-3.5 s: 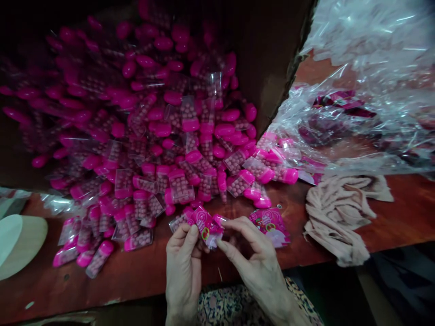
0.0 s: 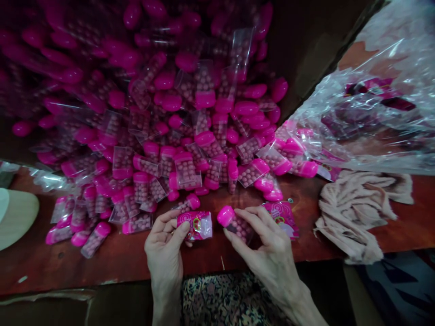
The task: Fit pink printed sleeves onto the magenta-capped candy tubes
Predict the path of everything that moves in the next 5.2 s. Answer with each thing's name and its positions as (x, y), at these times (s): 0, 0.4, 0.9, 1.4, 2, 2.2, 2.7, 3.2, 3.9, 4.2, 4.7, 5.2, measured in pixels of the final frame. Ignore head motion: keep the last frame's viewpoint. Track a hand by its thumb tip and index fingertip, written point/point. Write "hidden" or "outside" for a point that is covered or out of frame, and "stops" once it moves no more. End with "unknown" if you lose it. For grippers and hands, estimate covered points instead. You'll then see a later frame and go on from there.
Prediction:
clear candy tube with magenta cap: (235, 225) (234, 233) (237, 232) (242, 228) (236, 232) (238, 228) (236, 229) (233, 226) (231, 233) (234, 242) (224, 245) (225, 245)
pink printed sleeve: (195, 225) (202, 226) (206, 224) (210, 217) (207, 215) (208, 211) (213, 209) (211, 207) (217, 212) (218, 220) (215, 214) (214, 217)
left hand: (187, 221)/(177, 213) (194, 222)/(184, 212) (199, 216)/(190, 208) (209, 217)/(200, 204) (212, 213)/(206, 207) (219, 216)/(208, 205) (224, 218)/(214, 204) (221, 214)/(222, 211) (223, 219)/(232, 214) (230, 231)/(237, 220) (216, 230)/(227, 218) (221, 228)/(237, 226)
right hand: (232, 227)/(232, 212) (231, 237)/(230, 220) (231, 237)/(230, 217) (235, 229)/(234, 210) (233, 234)/(228, 219) (235, 230)/(231, 213) (228, 232)/(232, 215) (225, 234)/(233, 215) (229, 241)/(221, 227) (231, 247)/(222, 240) (213, 252)/(208, 236) (221, 258)/(221, 228)

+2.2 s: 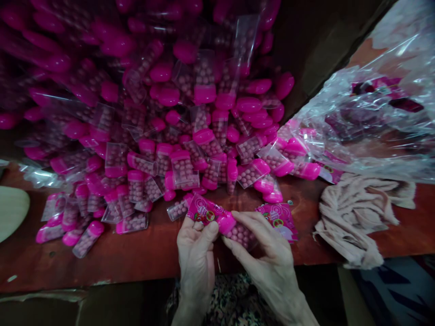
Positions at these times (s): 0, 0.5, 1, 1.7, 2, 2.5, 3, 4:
clear candy tube with magenta cap: (237, 231) (233, 232) (231, 228) (229, 236) (231, 245) (221, 248) (222, 248) (217, 249)
pink printed sleeve: (205, 213) (211, 211) (209, 208) (214, 214) (216, 222) (212, 215) (211, 219) (201, 222)
left hand: (216, 218)/(205, 206) (222, 221)/(212, 204) (218, 216)/(220, 212) (221, 222)/(230, 216) (227, 233)/(235, 222) (213, 233)/(225, 220) (218, 230)/(235, 229) (218, 238)/(226, 238)
right hand: (232, 233)/(230, 216) (225, 234)/(230, 218) (222, 236)/(231, 217) (227, 244)/(218, 229) (228, 251)/(219, 242) (209, 255)/(205, 238) (218, 261)/(218, 229) (213, 264)/(209, 237)

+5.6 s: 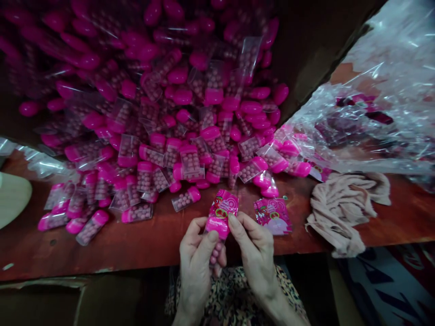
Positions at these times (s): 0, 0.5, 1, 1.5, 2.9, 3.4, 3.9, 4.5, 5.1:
clear candy tube with magenta cap: (215, 244) (212, 240) (215, 237) (218, 240) (224, 224) (225, 225) (226, 226) (224, 229) (223, 222)
pink printed sleeve: (222, 213) (218, 208) (218, 206) (222, 208) (205, 210) (209, 206) (209, 208) (207, 212) (212, 209)
left hand: (216, 225)/(216, 227) (210, 220)/(214, 232) (210, 217)/(213, 233) (218, 221)/(221, 229) (207, 210)/(210, 210) (211, 213)/(215, 215) (219, 220)/(219, 216) (219, 220)/(220, 223) (220, 216)/(224, 225)
right hand: (230, 218)/(230, 238) (230, 227)/(226, 226) (234, 224)/(225, 224) (235, 224)/(230, 225) (226, 231)/(217, 219) (226, 234)/(220, 217) (226, 229)/(221, 220) (223, 239)/(225, 203) (224, 230)/(225, 205)

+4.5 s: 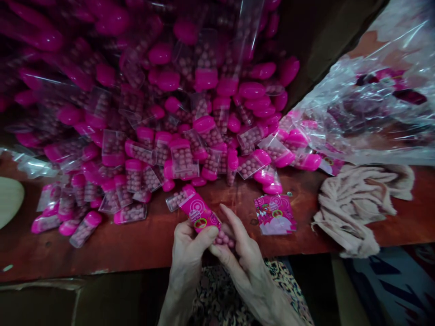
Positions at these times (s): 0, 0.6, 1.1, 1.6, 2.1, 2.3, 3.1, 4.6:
clear candy tube with magenta cap: (219, 234) (218, 226) (222, 227) (221, 229) (237, 239) (236, 237) (233, 238) (244, 228)
pink printed sleeve: (200, 215) (207, 211) (220, 222) (221, 229) (237, 241) (236, 238) (234, 236) (244, 226)
left hand: (214, 224)/(215, 226) (214, 220)/(220, 229) (229, 236)/(235, 244) (230, 241)/(239, 239) (243, 260)/(248, 264) (238, 257)/(246, 263) (245, 271)/(239, 254) (241, 252)/(238, 228)
right hand: (217, 245)/(220, 204) (219, 234)/(221, 206) (213, 249)/(212, 224) (219, 255)/(213, 235) (230, 244)/(228, 220) (228, 239)/(228, 222) (237, 218)/(234, 213) (249, 207)/(246, 206)

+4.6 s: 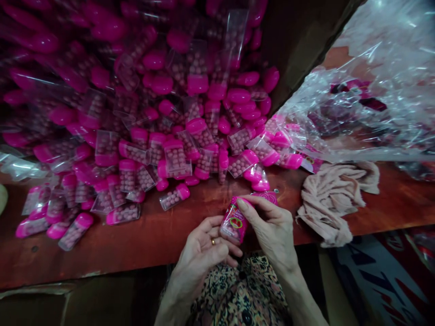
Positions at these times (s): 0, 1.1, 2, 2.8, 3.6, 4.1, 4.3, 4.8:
clear candy tube with magenta cap: (235, 222) (201, 213) (198, 213) (198, 216) (198, 219) (197, 220) (196, 220) (189, 219)
pink printed sleeve: (235, 220) (201, 212) (198, 212) (200, 215) (199, 219) (198, 220) (197, 220) (191, 219)
left hand: (231, 243)/(229, 223) (202, 212)/(202, 214) (198, 211)/(197, 215) (200, 216)/(196, 207) (194, 210)/(193, 209) (194, 210)/(193, 209) (194, 211)/(192, 209) (188, 216)/(183, 212)
right hand: (239, 203)/(237, 202) (220, 228)/(215, 226) (220, 228)/(211, 227) (217, 225)/(211, 224) (222, 229)/(210, 223) (222, 229)/(210, 222) (220, 228)/(208, 225) (216, 223)/(211, 226)

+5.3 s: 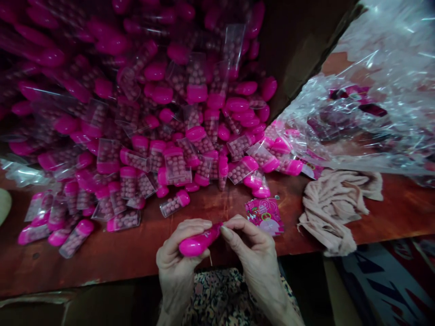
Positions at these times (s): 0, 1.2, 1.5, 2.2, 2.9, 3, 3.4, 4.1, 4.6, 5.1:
clear candy tube with magenta cap: (198, 243) (200, 230) (198, 229) (189, 241) (181, 247) (133, 264) hidden hidden hidden hidden
pink printed sleeve: (203, 240) (200, 230) (199, 229) (190, 243) (182, 247) (134, 264) hidden hidden hidden hidden
left hand: (209, 248)/(201, 232) (197, 223)/(197, 224) (195, 221)/(196, 219) (185, 234)/(188, 234) (176, 238)/(178, 239) (121, 259)/(124, 262) unknown
right hand: (222, 230)/(222, 233) (225, 236)/(214, 232) (225, 234)/(214, 229) (216, 253)/(207, 245) (224, 252)/(213, 249) (222, 250)/(213, 248) (216, 251)/(204, 253) (334, 227)/(326, 225) (342, 228)/(337, 213) (274, 220)/(270, 216)

